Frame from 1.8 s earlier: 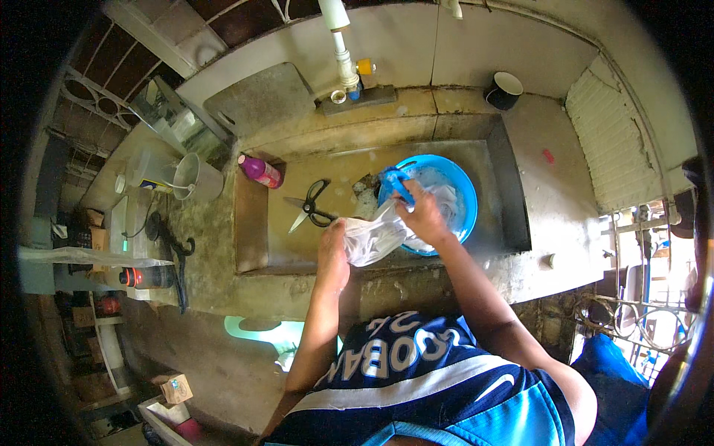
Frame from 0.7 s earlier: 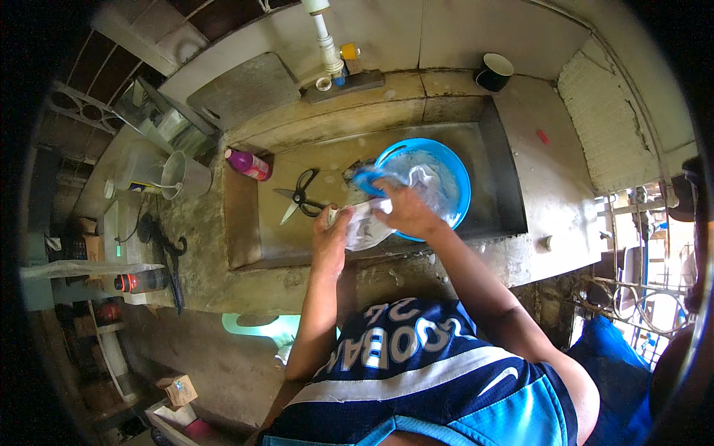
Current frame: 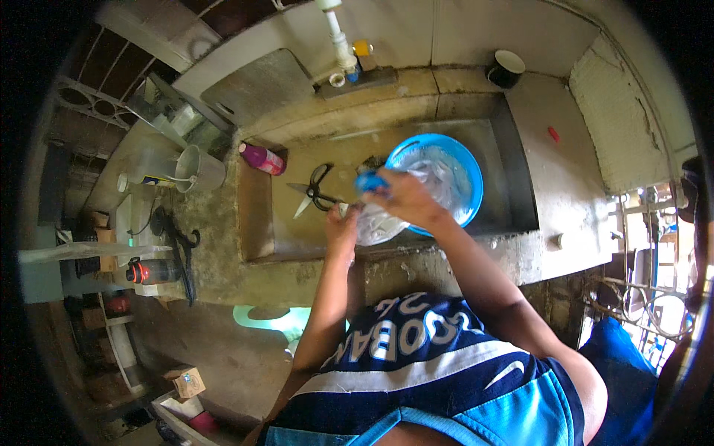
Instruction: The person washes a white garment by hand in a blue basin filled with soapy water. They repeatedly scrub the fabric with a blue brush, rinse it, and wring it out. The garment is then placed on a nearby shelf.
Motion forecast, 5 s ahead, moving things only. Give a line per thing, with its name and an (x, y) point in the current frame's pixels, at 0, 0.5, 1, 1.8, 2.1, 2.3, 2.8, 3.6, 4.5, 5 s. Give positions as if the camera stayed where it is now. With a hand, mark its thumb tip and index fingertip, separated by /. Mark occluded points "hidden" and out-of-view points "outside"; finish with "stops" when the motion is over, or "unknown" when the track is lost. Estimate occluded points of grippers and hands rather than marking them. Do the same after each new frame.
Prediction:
white garment: (379, 224) (378, 221) (386, 217) (388, 215) (387, 224) (391, 214) (384, 218) (405, 207) (442, 179) (414, 193)
blue scrub brush: (371, 182) (383, 192) (398, 184) (402, 186) (385, 194) (399, 176) (391, 177) (424, 177) (493, 147) (457, 169)
left hand: (354, 206)/(354, 205) (352, 202)/(349, 200) (352, 207)/(347, 205) (366, 202)/(368, 209) (368, 202)/(371, 211) (367, 203)/(368, 208) (363, 199)/(366, 199) (390, 187)/(388, 181) (423, 146)/(436, 143) (382, 208)/(373, 196)
right hand: (375, 193)/(384, 178) (385, 201)/(399, 191) (393, 197)/(406, 185) (397, 203)/(409, 188) (388, 203)/(398, 188) (392, 192)/(404, 179) (387, 192)/(401, 181) (428, 153)/(436, 146) (485, 161)/(485, 148) (450, 180)/(456, 175)

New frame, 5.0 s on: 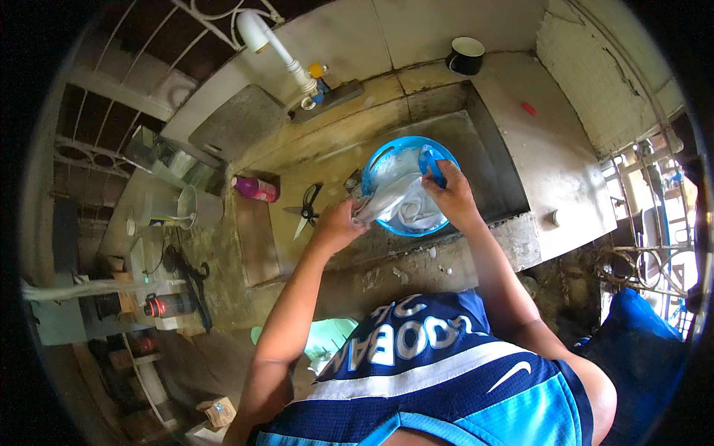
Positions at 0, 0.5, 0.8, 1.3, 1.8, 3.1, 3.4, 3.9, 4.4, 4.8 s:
white garment: (397, 197) (387, 206) (386, 205) (379, 212) (379, 232) (359, 223) (364, 228) (370, 220) (384, 212) (410, 192)
blue scrub brush: (431, 166) (422, 163) (405, 167) (389, 147) (347, 200) (363, 197) (349, 195) (378, 178) (422, 161) (458, 122)
left hand: (368, 217)/(359, 207) (356, 212)/(343, 213) (364, 198)/(362, 201) (332, 203)/(339, 203) (342, 211)/(346, 210) (333, 206)/(338, 208) (338, 209)/(340, 208) (332, 207)/(336, 208) (353, 205)/(354, 208) (372, 209)/(363, 194)
right hand: (431, 179)/(436, 172) (411, 191)/(419, 159) (412, 198)/(412, 167) (388, 164)/(398, 149) (358, 210)/(365, 191) (367, 210)/(378, 196) (356, 202)/(369, 190) (378, 187)/(390, 179) (419, 187)/(427, 163) (456, 143)/(460, 134)

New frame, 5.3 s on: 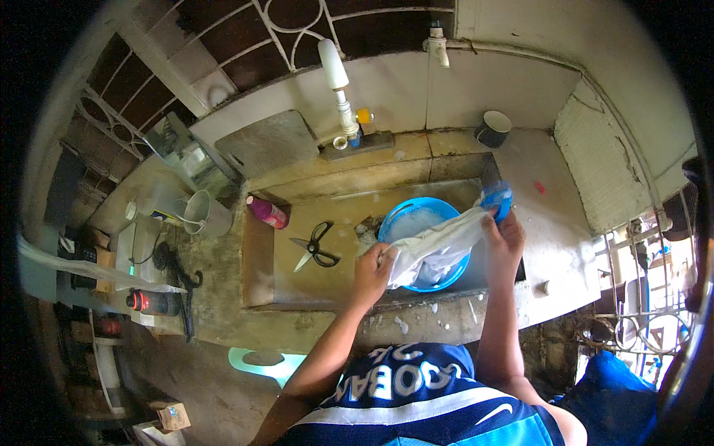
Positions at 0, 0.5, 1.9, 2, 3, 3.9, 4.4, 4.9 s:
white garment: (432, 248) (449, 246) (431, 257) (433, 254) (379, 268) (368, 262) (412, 240) (408, 226)
blue scrub brush: (498, 200) (485, 192) (489, 209) (490, 207) (382, 243) (386, 238) (448, 194) (510, 172)
left hand: (396, 254)/(391, 252) (439, 241)/(436, 231) (402, 238)/(396, 237) (400, 236)/(395, 237) (349, 250)/(356, 254) (331, 233)/(341, 235) (415, 168)/(416, 180) (348, 194)/(337, 179)
right hand: (485, 217)/(487, 211) (477, 232)/(484, 209) (487, 235)/(491, 216) (487, 234)/(490, 216) (378, 251)/(390, 244) (382, 235)/(391, 239) (428, 217)/(451, 191) (510, 184)/(516, 170)

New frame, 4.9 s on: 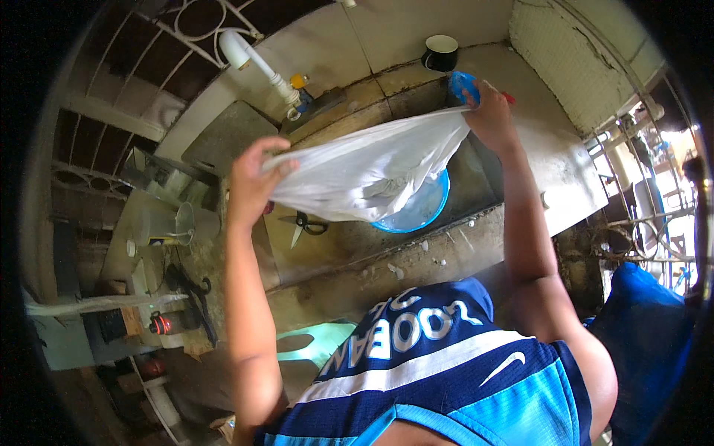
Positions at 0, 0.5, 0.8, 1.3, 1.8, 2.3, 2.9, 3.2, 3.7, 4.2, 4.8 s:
white garment: (368, 169) (393, 147) (378, 151) (365, 218) (367, 209) (362, 209) (372, 152) (373, 141) (346, 203) (338, 217) (361, 174)
blue scrub brush: (464, 88) (382, 60) (393, 75) (357, 187) (382, 169) (402, 155) (435, 78) (380, 24) (369, 142) (333, 187) hidden
left hand: (293, 157)/(284, 148) (385, 147)/(379, 146) (332, 127)/(350, 125) (336, 189)/(342, 191) (317, 186)/(327, 186) (309, 191)/(321, 196) (312, 131)/(336, 124) (332, 133)/(313, 108) (307, 180)/(315, 176) (303, 194)/(314, 189) (341, 140)/(337, 114)
right hand: (468, 100)/(472, 85) (393, 83)/(388, 65) (394, 100)/(399, 77) (353, 196)/(367, 187) (368, 176)/(386, 173) (396, 140)/(399, 155) (430, 94)/(429, 83) (390, 55)/(384, 38) (363, 153)/(371, 146) (329, 201)/(344, 189) (378, 164)/(370, 157)

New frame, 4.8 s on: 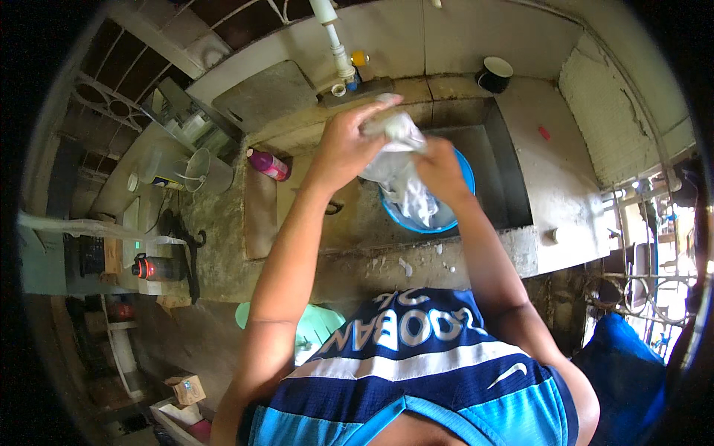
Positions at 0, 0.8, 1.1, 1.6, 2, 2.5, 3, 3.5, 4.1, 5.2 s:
white garment: (399, 165) (398, 158) (401, 145) (420, 185) (426, 175) (398, 171) (401, 182) (394, 161) (435, 173) (408, 164)
left hand: (398, 126)/(399, 101) (369, 164)/(378, 162) (359, 151)/(381, 137) (413, 173)/(408, 162) (424, 188)/(402, 167) (396, 181)/(396, 154) (372, 151)/(385, 147) (359, 134)/(385, 128) (407, 164)/(394, 142) (379, 120)/(394, 118)
right hand: (414, 161)/(407, 152) (403, 183)/(398, 172) (396, 181)/(396, 165) (430, 190)/(424, 173) (436, 162)/(433, 151) (420, 182)/(413, 178) (442, 175)/(433, 166) (404, 184)/(400, 171) (432, 126)/(431, 99) (472, 122)/(451, 127)

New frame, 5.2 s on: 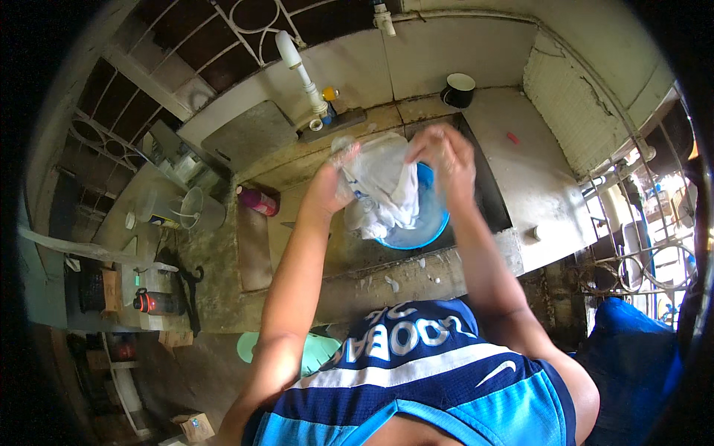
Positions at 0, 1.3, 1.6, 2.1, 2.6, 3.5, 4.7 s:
white garment: (380, 184) (385, 200) (393, 203) (383, 204) (380, 206) (397, 211) (378, 165)
left hand: (351, 147)/(365, 145) (361, 176)/(374, 175) (372, 185)/(373, 176) (358, 195)/(362, 184) (366, 189)/(371, 178) (389, 171)/(401, 182) (355, 150)/(366, 140)
right hand: (434, 137)/(415, 145) (372, 176)/(375, 172) (401, 142)/(400, 159) (402, 172)/(385, 162) (398, 180)/(382, 170) (376, 173)/(388, 158) (398, 204)/(405, 202)

